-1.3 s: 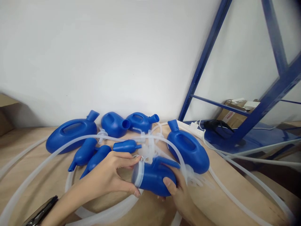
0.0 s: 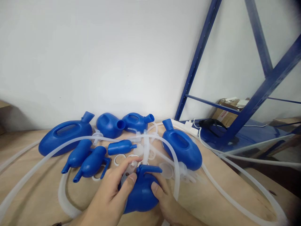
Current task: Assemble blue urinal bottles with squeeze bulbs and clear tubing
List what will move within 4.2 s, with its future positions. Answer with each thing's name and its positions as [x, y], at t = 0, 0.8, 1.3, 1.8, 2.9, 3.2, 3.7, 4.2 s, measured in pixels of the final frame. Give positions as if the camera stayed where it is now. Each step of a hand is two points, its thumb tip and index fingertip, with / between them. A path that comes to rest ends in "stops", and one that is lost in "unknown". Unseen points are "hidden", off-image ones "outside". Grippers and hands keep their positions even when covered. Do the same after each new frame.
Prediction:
small blue bulb bottle with clear lid: [141, 191] [134, 175] [132, 170] [131, 167] [132, 168] [110, 175] [106, 190] [109, 189]
left hand: [134, 172]/[138, 156] [135, 168]/[140, 147] [130, 161]/[138, 159] [134, 165]/[139, 159] [129, 173]/[132, 152] [111, 168]/[113, 154] [112, 167]/[112, 160] [115, 179]/[120, 163]
right hand: [151, 181]/[138, 171] [132, 157]/[134, 157] [135, 162]/[131, 163] [137, 162]/[134, 162] [135, 166]/[131, 155] [169, 133]/[172, 124] [171, 134]/[169, 129] [159, 140]/[164, 137]

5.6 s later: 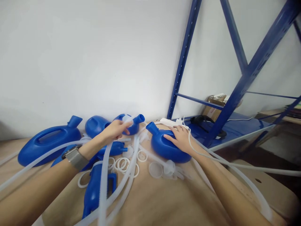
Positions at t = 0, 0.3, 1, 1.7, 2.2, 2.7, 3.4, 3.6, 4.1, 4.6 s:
large blue urinal bottle: [169, 146] [169, 147] [164, 148] stops
clear corrugated tube with cap: [103, 185] [85, 182] [78, 188] [94, 180] [112, 187] [122, 194] stops
white plastic ring: hidden hidden hidden hidden [122, 164] [122, 161] [140, 139] [130, 141] [142, 138] [142, 140]
left hand: [134, 121]/[129, 130] [137, 130]/[134, 133] [143, 139]/[141, 132] [139, 139]/[137, 128] [125, 145]/[129, 153] [123, 161]/[126, 161] [140, 145]/[140, 140] [131, 144]/[132, 132] [145, 143]/[145, 130] [139, 145]/[148, 135]
right hand: [163, 135]/[165, 128] [167, 136]/[166, 133] [159, 138]/[158, 135] [159, 139]/[158, 136] [160, 139]/[158, 135] [160, 139]/[159, 134] stops

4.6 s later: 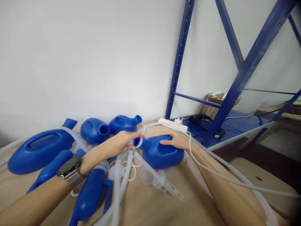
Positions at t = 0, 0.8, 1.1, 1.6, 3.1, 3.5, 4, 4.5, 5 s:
large blue urinal bottle: [162, 151] [162, 158] stops
clear corrugated tube with cap: [116, 200] [116, 200] [116, 200] [116, 200] [102, 156] [97, 165] [82, 192] [74, 197] [57, 209]
white plastic ring: [138, 142] hidden hidden hidden [140, 150] [140, 150] [140, 150] hidden hidden
left hand: [135, 147]/[144, 136] [149, 141]/[152, 124] [158, 176]/[172, 142] [145, 131]/[143, 125] [104, 153]/[119, 137] [137, 158]/[141, 139] [138, 157]/[146, 139] [137, 158]/[151, 143] [144, 167]/[148, 138]
right hand: [158, 142]/[157, 137] [159, 150]/[154, 144] [159, 151]/[149, 140] [158, 147]/[154, 141] [159, 147]/[158, 145] stops

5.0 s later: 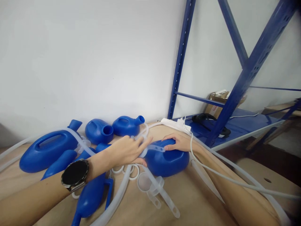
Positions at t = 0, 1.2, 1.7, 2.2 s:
clear corrugated tube with cap: [66, 204] [77, 205] [73, 204] [77, 202]
left hand: [147, 166]/[151, 137] [153, 149]/[144, 144] [150, 153]/[151, 147] [152, 151]/[152, 147]
right hand: [162, 147]/[159, 145] [162, 146]/[166, 148] [155, 149]/[162, 145] [154, 149]/[162, 145]

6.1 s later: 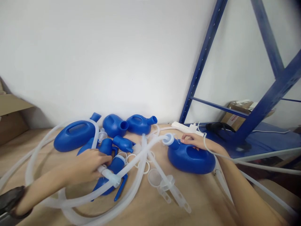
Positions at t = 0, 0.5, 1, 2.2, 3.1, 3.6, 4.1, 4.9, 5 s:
small blue bulb bottle with clear lid: [117, 163] [122, 150] [142, 122] [167, 117] [169, 119] [171, 121] [170, 122] [172, 126] [169, 127]
large blue urinal bottle: [190, 157] [191, 156] [179, 156] stops
clear corrugated tube with cap: [84, 184] [77, 210] [41, 184] [159, 187] [61, 169] [61, 161] [60, 158] [57, 164] [57, 163]
right hand: [179, 140]/[183, 143] [178, 139]/[181, 141] [147, 134]/[148, 105] [178, 105]/[177, 104] [176, 108]/[176, 104] [177, 115]/[177, 112] [175, 115]/[174, 109] [175, 123]/[178, 119] [174, 119]/[175, 118]

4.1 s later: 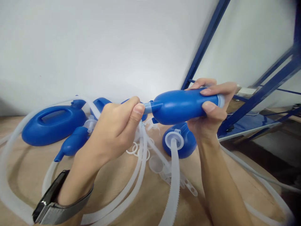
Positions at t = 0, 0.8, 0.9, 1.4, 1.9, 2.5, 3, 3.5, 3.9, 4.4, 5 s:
small blue bulb bottle with clear lid: [182, 107] [190, 111] [184, 112] [170, 116] [174, 102] [181, 96] [181, 98] [174, 104] [174, 105] [165, 103] [169, 108]
clear corrugated tube with cap: hidden hidden hidden [14, 204] hidden [7, 202] [7, 199] outside outside outside outside
small metal hook clip: hidden hidden hidden hidden hidden [133, 93] [134, 99] [143, 105] [147, 106] [143, 103] [146, 110]
left hand: [143, 102]/[132, 124] [149, 100]/[135, 131] [149, 104]/[140, 132] [141, 108]/[139, 126] [152, 101]/[143, 90] [140, 94]/[147, 94] [142, 102]/[142, 107] [151, 113]/[147, 119] [154, 111]/[154, 122] [139, 105]/[141, 113] [148, 115]/[142, 121]
right hand: [202, 97]/[195, 89] [211, 107]/[209, 102] [205, 102]/[205, 101] [182, 93]/[179, 100] [194, 84]/[188, 90] [205, 80]/[195, 87] [203, 84]/[195, 84] [194, 97]/[189, 93] [196, 96]/[189, 91] [187, 89]/[180, 90] [190, 120]/[183, 113]

